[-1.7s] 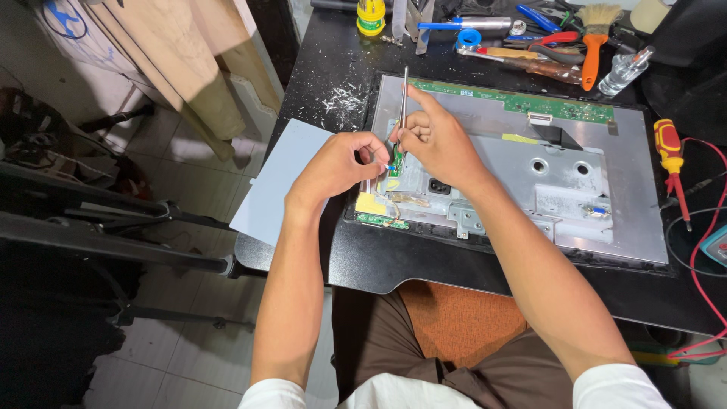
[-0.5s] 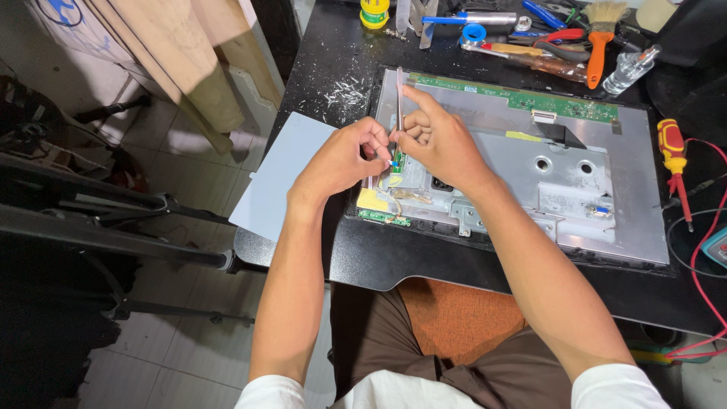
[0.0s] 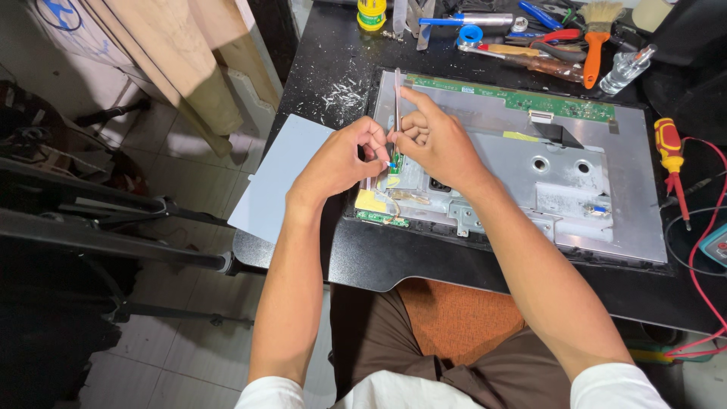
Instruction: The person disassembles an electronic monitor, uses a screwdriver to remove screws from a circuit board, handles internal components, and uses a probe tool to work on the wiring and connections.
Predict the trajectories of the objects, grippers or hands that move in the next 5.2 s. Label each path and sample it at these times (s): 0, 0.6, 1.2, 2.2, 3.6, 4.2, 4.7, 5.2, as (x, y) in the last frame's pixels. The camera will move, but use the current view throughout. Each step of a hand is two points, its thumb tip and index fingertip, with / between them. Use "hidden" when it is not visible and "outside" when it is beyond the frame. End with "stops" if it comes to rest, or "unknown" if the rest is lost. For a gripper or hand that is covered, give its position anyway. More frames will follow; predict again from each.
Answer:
metal tweezers: (398, 109) (399, 107) (398, 107) (404, 108) (409, 104) (454, 122) (448, 146) (463, 158)
left hand: (384, 166)/(382, 148) (384, 165)/(381, 148) (386, 167)/(382, 150) (387, 164)/(383, 151) (386, 165)/(386, 148) (377, 162)/(379, 159) (381, 216)/(383, 215) (381, 233)/(382, 224)
right hand: (397, 140)/(401, 87) (398, 138)/(401, 85) (396, 138)/(401, 87) (394, 135)/(409, 97) (397, 130)/(417, 94) (429, 138)/(451, 114) (421, 163)/(418, 157) (440, 164)/(442, 162)

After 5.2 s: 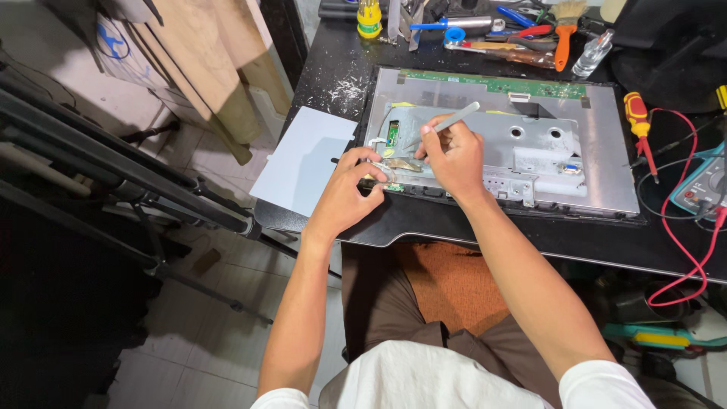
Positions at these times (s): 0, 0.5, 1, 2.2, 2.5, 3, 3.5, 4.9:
left hand: (380, 190)/(380, 182) (389, 187)/(388, 181) (395, 188)/(394, 181) stops

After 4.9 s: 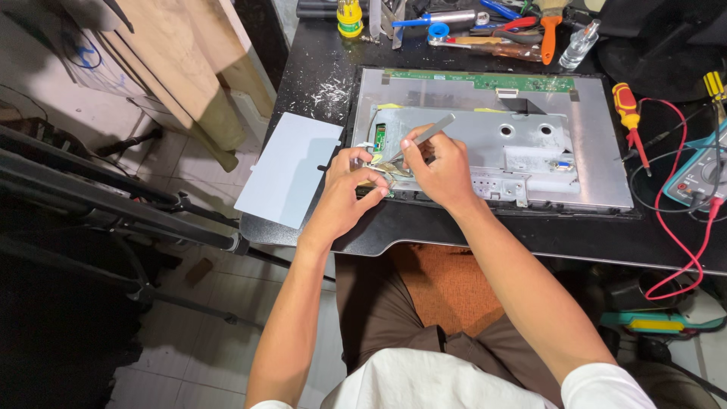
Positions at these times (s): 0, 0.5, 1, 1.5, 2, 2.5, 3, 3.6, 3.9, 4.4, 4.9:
metal tweezers: (423, 136) (436, 134) (572, 110) (597, 113) (575, 131) (581, 137) (587, 144) stops
left hand: (385, 194)/(383, 189) (389, 195)/(384, 189) (392, 192)/(389, 162) (395, 177)/(398, 162) (387, 171)/(393, 157) (383, 173)/(375, 150) (383, 173)/(368, 163) (388, 179)/(371, 160) (384, 179)/(375, 167) (379, 175)/(367, 178) (382, 170)/(367, 167)
right hand: (405, 143)/(407, 141) (417, 138)/(417, 137) (564, 106)/(542, 113) (600, 122)/(608, 110) (579, 141)/(578, 124) (444, 157)/(444, 146) (396, 179)/(400, 170) (395, 180)/(387, 169) (392, 187)/(382, 171) (398, 184)/(392, 176) (397, 187)/(396, 181)

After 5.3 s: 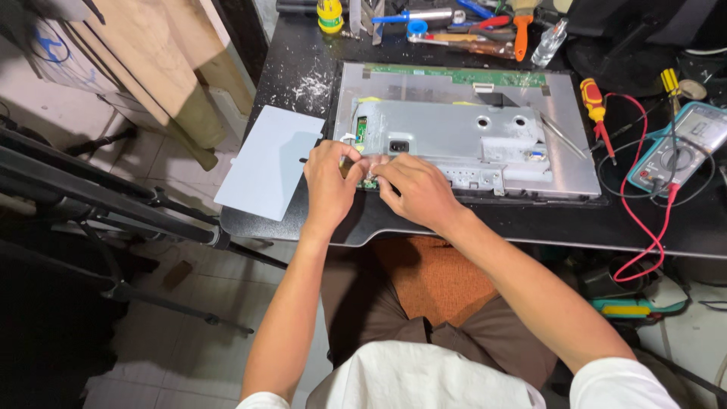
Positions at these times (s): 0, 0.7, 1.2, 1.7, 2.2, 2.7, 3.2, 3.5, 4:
left hand: (367, 164)/(355, 160) (369, 162)/(357, 156) (436, 110)/(439, 104) (465, 93)/(466, 90) (468, 96)/(463, 89) stops
right hand: (382, 180)/(375, 168) (386, 183)/(383, 174) (495, 103)/(497, 91) (501, 83)/(498, 76) (494, 88)/(486, 78) (492, 93)/(485, 80) (493, 88)/(490, 83) (491, 93)/(488, 85) (491, 95)/(489, 84)

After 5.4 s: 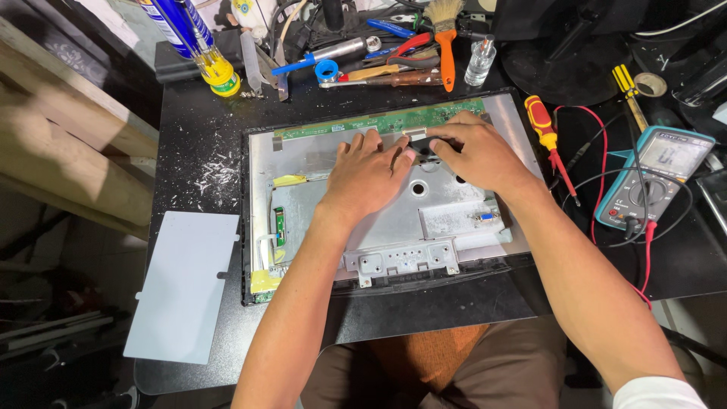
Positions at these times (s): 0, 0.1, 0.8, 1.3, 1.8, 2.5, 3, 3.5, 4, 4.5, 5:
left hand: (407, 157)/(405, 142) (407, 157)/(404, 141) (409, 156)/(399, 143) (409, 156)/(400, 143) (410, 158)/(399, 143) (410, 156)/(385, 146) (411, 156)/(383, 142) (411, 155)/(380, 140) (414, 157)/(377, 141) stops
right hand: (433, 147)/(431, 133) (435, 144)/(430, 132) (410, 136)/(406, 126) (408, 134)/(411, 131) (408, 130)/(409, 127) (415, 135)/(410, 128) (422, 131)/(411, 121) (426, 129)/(424, 124) (417, 134)/(412, 132) (410, 133)/(418, 132) (412, 149)/(416, 138)

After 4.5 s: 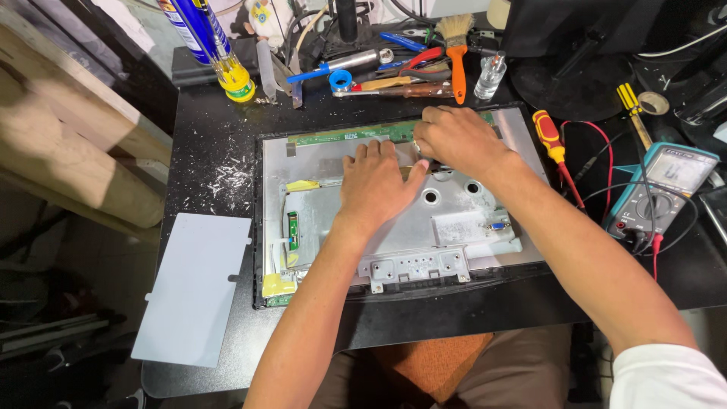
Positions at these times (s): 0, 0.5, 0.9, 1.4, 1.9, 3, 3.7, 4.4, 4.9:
left hand: (424, 166)/(387, 150) (422, 165)/(387, 150) (423, 164)/(389, 149) (423, 165)/(388, 151) (423, 166)/(389, 151) (426, 166)/(391, 149) (428, 165)/(399, 133) (428, 164)/(403, 130) (354, 134)/(317, 119)
right hand: (422, 143)/(429, 142) (424, 158)/(428, 148) (428, 156)/(430, 151) (426, 157)/(427, 150) (426, 159)/(430, 153) (428, 161)/(430, 152) (423, 151)/(428, 124) (427, 139)/(440, 117) (482, 131)/(483, 112)

